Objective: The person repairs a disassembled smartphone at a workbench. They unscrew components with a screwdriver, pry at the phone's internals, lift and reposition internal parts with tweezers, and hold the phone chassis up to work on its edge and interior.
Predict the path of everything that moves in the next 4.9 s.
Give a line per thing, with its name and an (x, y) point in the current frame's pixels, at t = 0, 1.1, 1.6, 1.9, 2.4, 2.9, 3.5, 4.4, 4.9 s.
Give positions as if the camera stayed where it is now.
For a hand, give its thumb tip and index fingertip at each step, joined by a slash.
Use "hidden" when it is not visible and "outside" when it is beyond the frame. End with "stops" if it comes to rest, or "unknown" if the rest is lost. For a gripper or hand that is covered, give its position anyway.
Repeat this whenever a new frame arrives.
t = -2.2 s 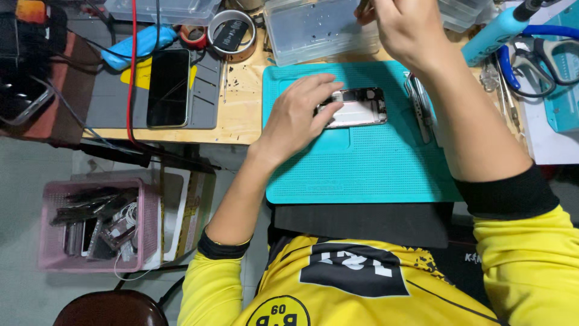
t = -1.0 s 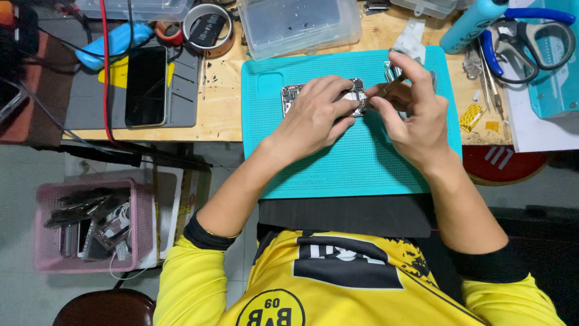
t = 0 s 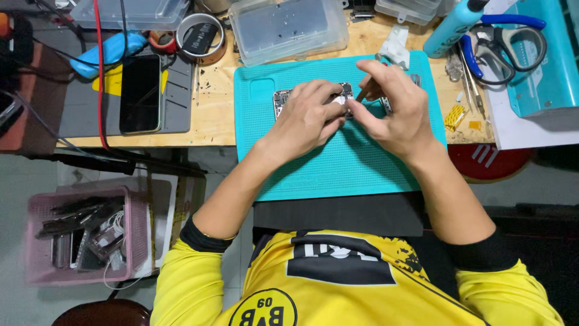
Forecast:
left hand: (341, 124)/(344, 109) (340, 122)/(342, 107) (341, 121)/(344, 94) (344, 119)/(348, 82) (344, 119)/(344, 86) (344, 119)/(345, 86) (344, 118)/(345, 85) (342, 121)/(347, 82) (336, 121)/(337, 78)

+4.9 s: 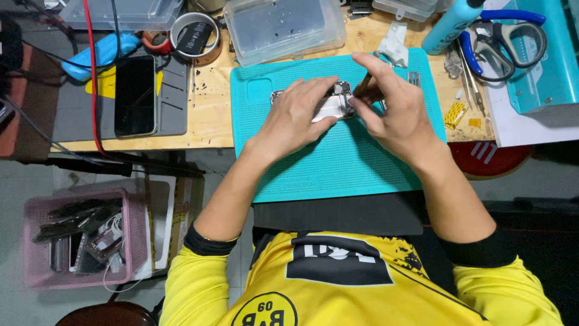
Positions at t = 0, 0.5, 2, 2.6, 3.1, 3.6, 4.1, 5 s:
left hand: (334, 120)/(335, 77) (333, 120)/(334, 80) (333, 119)/(333, 85) (333, 120)/(332, 83) (334, 120)/(334, 81) (335, 123)/(336, 83) (337, 123)/(338, 83) (319, 111)/(314, 72)
right hand: (351, 102)/(357, 57) (351, 104)/(352, 57) (351, 103)/(351, 57) (348, 104)/(355, 55) (351, 102)/(355, 55) (350, 102)/(352, 56) (353, 101)/(355, 55) (353, 99)/(364, 46)

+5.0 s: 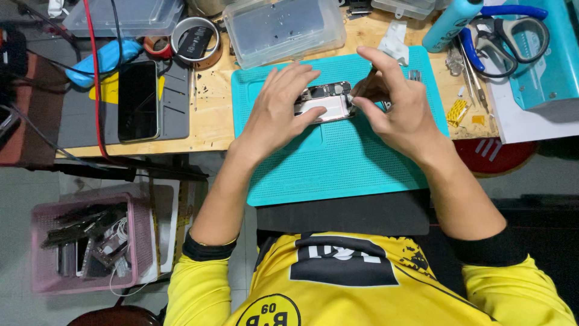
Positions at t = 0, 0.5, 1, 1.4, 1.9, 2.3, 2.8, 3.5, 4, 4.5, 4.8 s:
brass precision screwdriver: (366, 82) (302, 20) (340, 23) (373, 85) (355, 105) stops
metal tweezers: hidden (387, 105) (387, 105) (387, 105) (387, 105) (379, 85) (365, 93) (349, 104) (351, 102) (389, 78) hidden
left hand: (321, 112)/(315, 72) (288, 107)/(274, 70) (304, 112)/(295, 78) (333, 126)/(333, 79) (328, 128)/(331, 79) (330, 127)/(332, 79) (328, 121)/(326, 69) (328, 118)/(326, 72) (331, 118)/(327, 73) (327, 123)/(326, 76) (321, 127)/(325, 80)
right hand: (354, 99)/(363, 45) outside/(321, 10) outside/(376, 6) (367, 99)/(378, 91) (379, 96)/(391, 90) (380, 93)/(393, 92) (361, 95)/(357, 88) (353, 107)/(356, 100) (355, 103)/(358, 95) (388, 84)/(397, 79) (359, 103)/(372, 96)

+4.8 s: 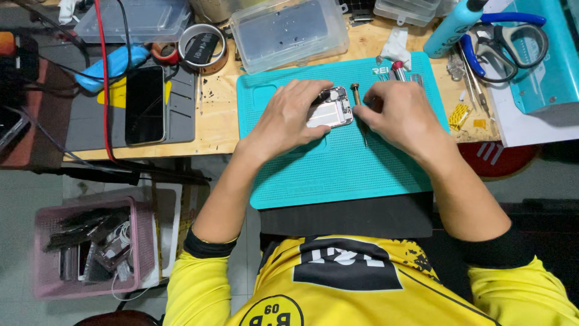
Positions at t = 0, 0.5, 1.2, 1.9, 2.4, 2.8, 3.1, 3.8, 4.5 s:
brass precision screwdriver: (359, 110) (365, 86) (356, 103) (354, 105) (351, 101) (347, 102) (349, 99) (355, 96) (355, 98)
left hand: (324, 130)/(328, 85) (326, 131)/(329, 89) (326, 130)/(330, 90) (328, 128)/(331, 88) (332, 126)/(334, 88) (333, 126)/(337, 91) (334, 129)/(338, 112) stops
right hand: (361, 107)/(374, 100) (360, 103)/(372, 66) (361, 115)/(363, 79) (348, 109)/(345, 82) (348, 113)/(340, 78) (349, 111)/(344, 73) (348, 113)/(345, 73) (351, 111)/(352, 70) (348, 115)/(348, 74)

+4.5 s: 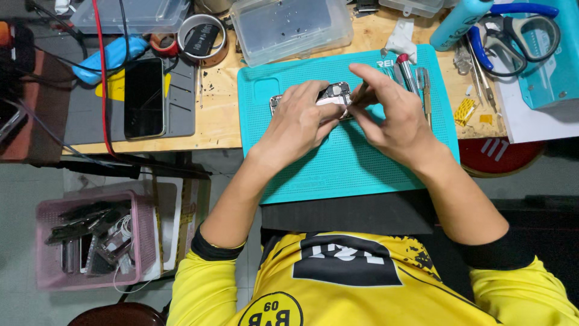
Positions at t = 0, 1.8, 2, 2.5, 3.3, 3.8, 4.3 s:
brass precision screwdriver: (359, 92) (369, 31) (369, 85) (376, 82) stops
metal tweezers: hidden (402, 100) (399, 92) (395, 77) (355, 99) (382, 49) (359, 5)
small metal bracket: hidden hidden hidden hidden (340, 92) (355, 34) (330, 8)
left hand: (336, 123)/(341, 107) (313, 112)/(308, 80) (333, 122)/(332, 83) (337, 117)/(333, 63) (340, 111)/(327, 59) (341, 111)/(332, 61) (315, 130)/(301, 73)
right hand: (351, 110)/(352, 67) (374, 25)/(382, 26) (360, 89)/(367, 77) (393, 81)/(400, 68) (359, 108)/(359, 98) (380, 52)/(380, 45) (365, 12)/(362, 0)

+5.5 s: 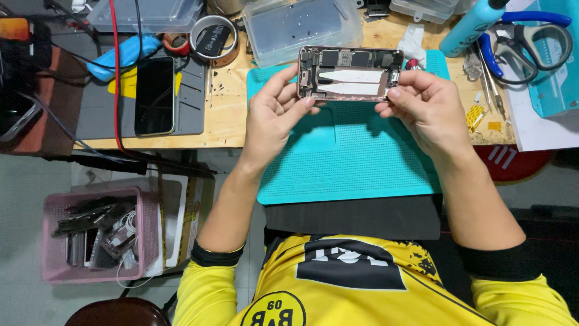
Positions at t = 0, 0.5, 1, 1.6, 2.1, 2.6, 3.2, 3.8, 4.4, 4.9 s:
opened smartphone chassis: (349, 74) (360, 81) (359, 80) (350, 78) (346, 83) (330, 108) (328, 108) (330, 112) (336, 71) (338, 74)
left hand: (313, 101)/(304, 58) (310, 106)/(315, 78) (309, 105)/(315, 79) (304, 101)/(310, 77) (306, 100)/(310, 75) (338, 98)/(334, 88) (341, 104)/(340, 86) (333, 134)/(341, 83) (343, 94)/(342, 67) (337, 97)/(340, 79)
right hand: (393, 88)/(389, 80) (402, 94)/(397, 83) (402, 93)/(397, 82) (394, 96)/(385, 86) (390, 100)/(383, 89) (371, 115)/(368, 102) (368, 117)/(365, 101) (375, 102)/(379, 73) (366, 110)/(380, 84) (376, 109)/(364, 97)

